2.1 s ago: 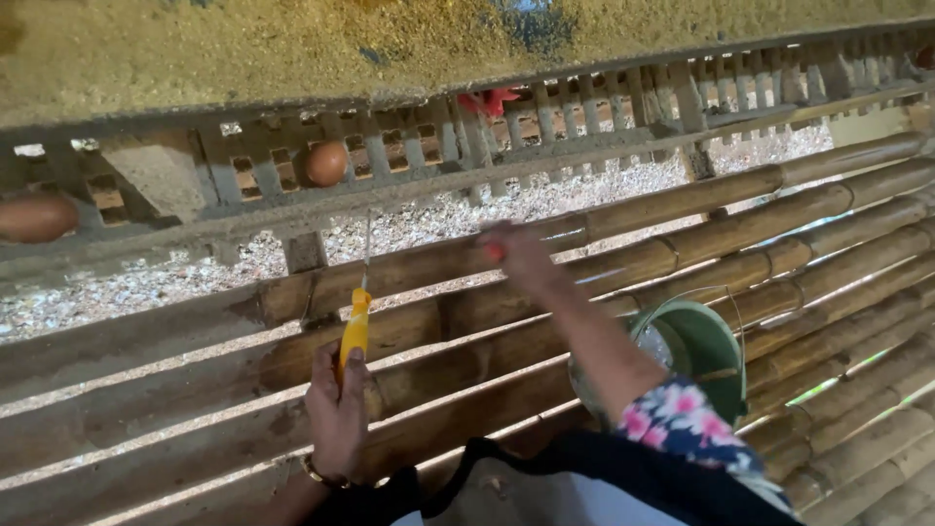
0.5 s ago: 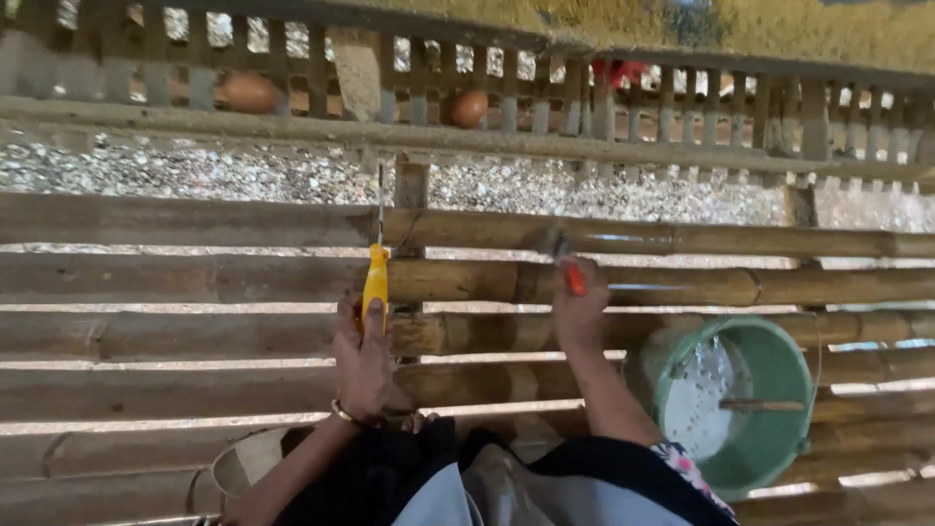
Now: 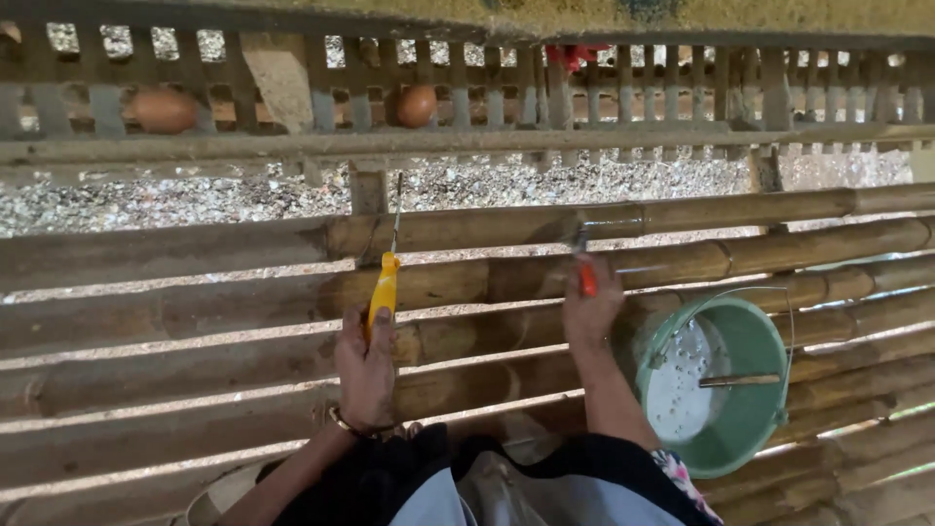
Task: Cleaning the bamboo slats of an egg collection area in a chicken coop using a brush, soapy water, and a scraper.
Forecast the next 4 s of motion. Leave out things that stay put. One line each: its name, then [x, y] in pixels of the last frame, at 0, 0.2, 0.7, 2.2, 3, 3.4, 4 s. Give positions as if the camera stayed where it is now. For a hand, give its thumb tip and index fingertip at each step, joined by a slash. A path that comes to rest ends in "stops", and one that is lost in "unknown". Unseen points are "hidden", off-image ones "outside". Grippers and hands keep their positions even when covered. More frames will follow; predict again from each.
yellow-handled metal scraper: [387, 275] [392, 268] [372, 270] [452, 273] [466, 285] [463, 283] [443, 282]
orange-handled brush: [581, 257] [557, 239] [507, 211] [826, 352] [758, 427] [703, 393] [585, 327]
left hand: [380, 306]/[385, 315] [386, 307]/[387, 306] [367, 308]/[369, 309] [438, 307]/[438, 310] [453, 316]/[454, 317] [450, 314]/[452, 317] [430, 316]/[430, 325]
right hand: [573, 272]/[577, 258] [547, 249]/[548, 232] [500, 228]/[498, 229] [819, 354]/[806, 343] [745, 432]/[729, 429] [700, 403]/[694, 374] [579, 339]/[578, 319]

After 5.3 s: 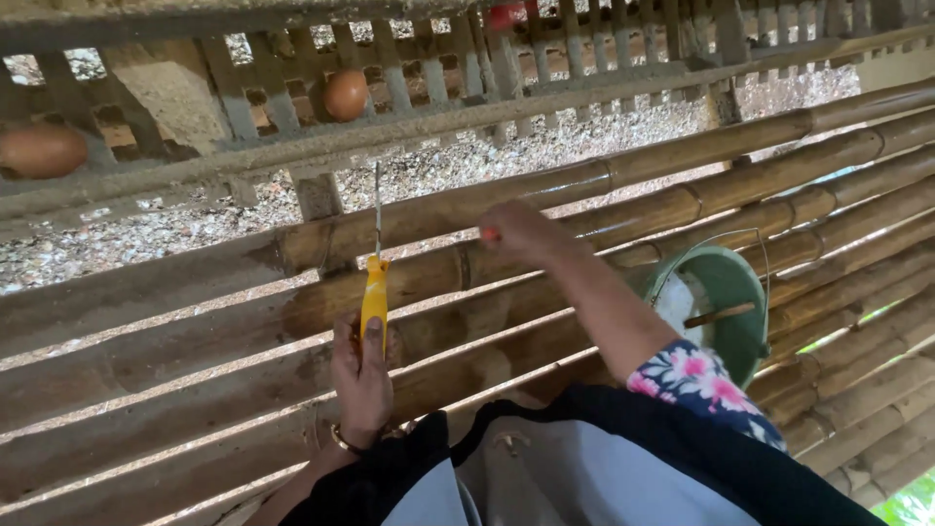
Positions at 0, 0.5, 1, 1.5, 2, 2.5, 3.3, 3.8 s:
yellow-handled metal scraper: [375, 281] [372, 278] [404, 269] [388, 266] [374, 267] [360, 274] [346, 285] [282, 335]
orange-handled brush: [491, 232] [517, 289] [525, 295] [505, 245] [509, 238] [457, 243] [580, 211] [471, 235]
left hand: [373, 323]/[378, 316] [369, 319]/[375, 315] [395, 310]/[400, 308] [383, 307]/[386, 301] [370, 307]/[371, 298] [358, 315]/[360, 309] [345, 326]/[348, 322] [289, 382]/[297, 374]
right hand: [488, 245]/[498, 251] [512, 314]/[503, 291] [522, 310]/[516, 300] [499, 253]/[502, 244] [504, 245]/[497, 232] [473, 267]/[452, 253] [569, 219]/[566, 214] [460, 251]/[457, 235]

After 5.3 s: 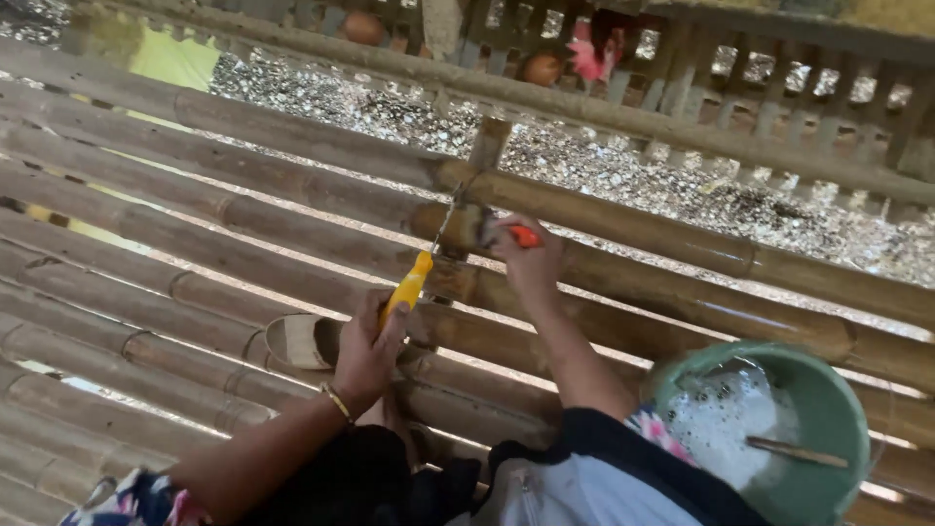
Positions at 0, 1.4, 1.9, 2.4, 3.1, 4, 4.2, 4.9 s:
yellow-handled metal scraper: [418, 270] [400, 172] [451, 167] [445, 221] [548, 268] [496, 234] [461, 240] [418, 202]
orange-handled brush: [497, 232] [461, 189] [614, 240] [623, 276] [637, 268] [636, 286] [593, 289] [454, 293]
left hand: [405, 306]/[401, 303] [375, 195]/[379, 202] [421, 183]/[428, 194] [410, 241]/[412, 245] [525, 278]/[519, 286] [484, 267]/[465, 259] [445, 274]/[428, 266] [389, 223]/[389, 216]
right hand: [495, 234]/[493, 222] [455, 196]/[457, 181] [597, 247]/[618, 253] [622, 278]/[616, 275] [623, 266]/[634, 269] [629, 288]/[640, 296] [581, 296]/[583, 288] [440, 317]/[464, 280]

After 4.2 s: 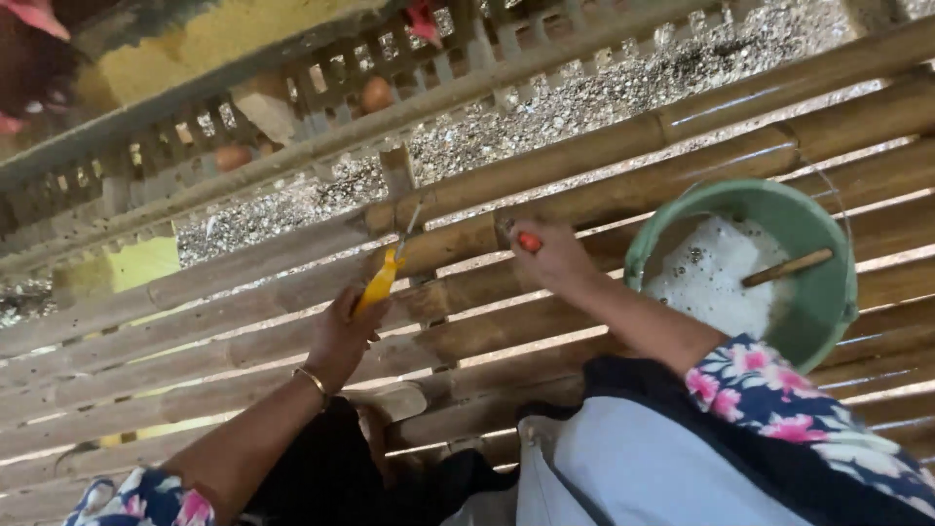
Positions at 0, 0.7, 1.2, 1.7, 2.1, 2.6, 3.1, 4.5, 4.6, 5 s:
yellow-handled metal scraper: [389, 266] [340, 257] [373, 247] [385, 246] [406, 264] [612, 259] [570, 214] [356, 245] [345, 251] [332, 258]
orange-handled brush: [520, 237] [417, 310] [439, 354] [495, 314] [499, 321] [835, 462] [801, 347] [495, 254] [528, 235] [523, 250]
green plastic bucket: [739, 278] [739, 278] [739, 278] [739, 278] [739, 278] [717, 274] [665, 276] [401, 309] [389, 315] [374, 316]
left hand: [389, 301]/[378, 303] [324, 288]/[328, 282] [350, 277]/[354, 269] [356, 280]/[369, 263] [393, 305]/[393, 302] [614, 303]/[600, 293] [578, 260]/[555, 246] [338, 281]/[332, 252] [321, 283]/[322, 258] [308, 294]/[304, 265]
right hand: [513, 249]/[513, 241] [414, 336]/[421, 295] [432, 355]/[438, 345] [501, 324]/[495, 296] [491, 331]/[489, 328] [825, 461]/[840, 453] [792, 347]/[802, 340] [496, 271]/[486, 256] [518, 243]/[520, 224] [513, 261]/[517, 245]

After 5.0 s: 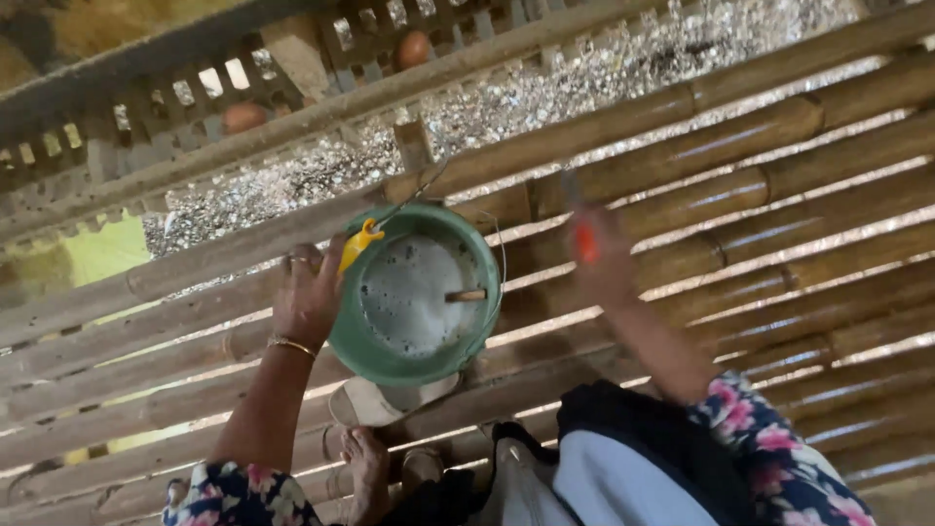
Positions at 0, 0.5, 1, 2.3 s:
yellow-handled metal scraper: [370, 231] [553, 255] [537, 238] [488, 281]
orange-handled brush: [579, 219] [650, 230] [630, 265] [504, 315]
green plastic bucket: [412, 295] [405, 297] [386, 300] [331, 308]
left hand: [342, 272]/[342, 238] [518, 276]/[518, 248] [503, 268]/[496, 249] [466, 316]/[451, 299]
right hand: [568, 231]/[572, 214] [633, 246]/[640, 238] [621, 288]/[622, 266] [500, 326]/[500, 320]

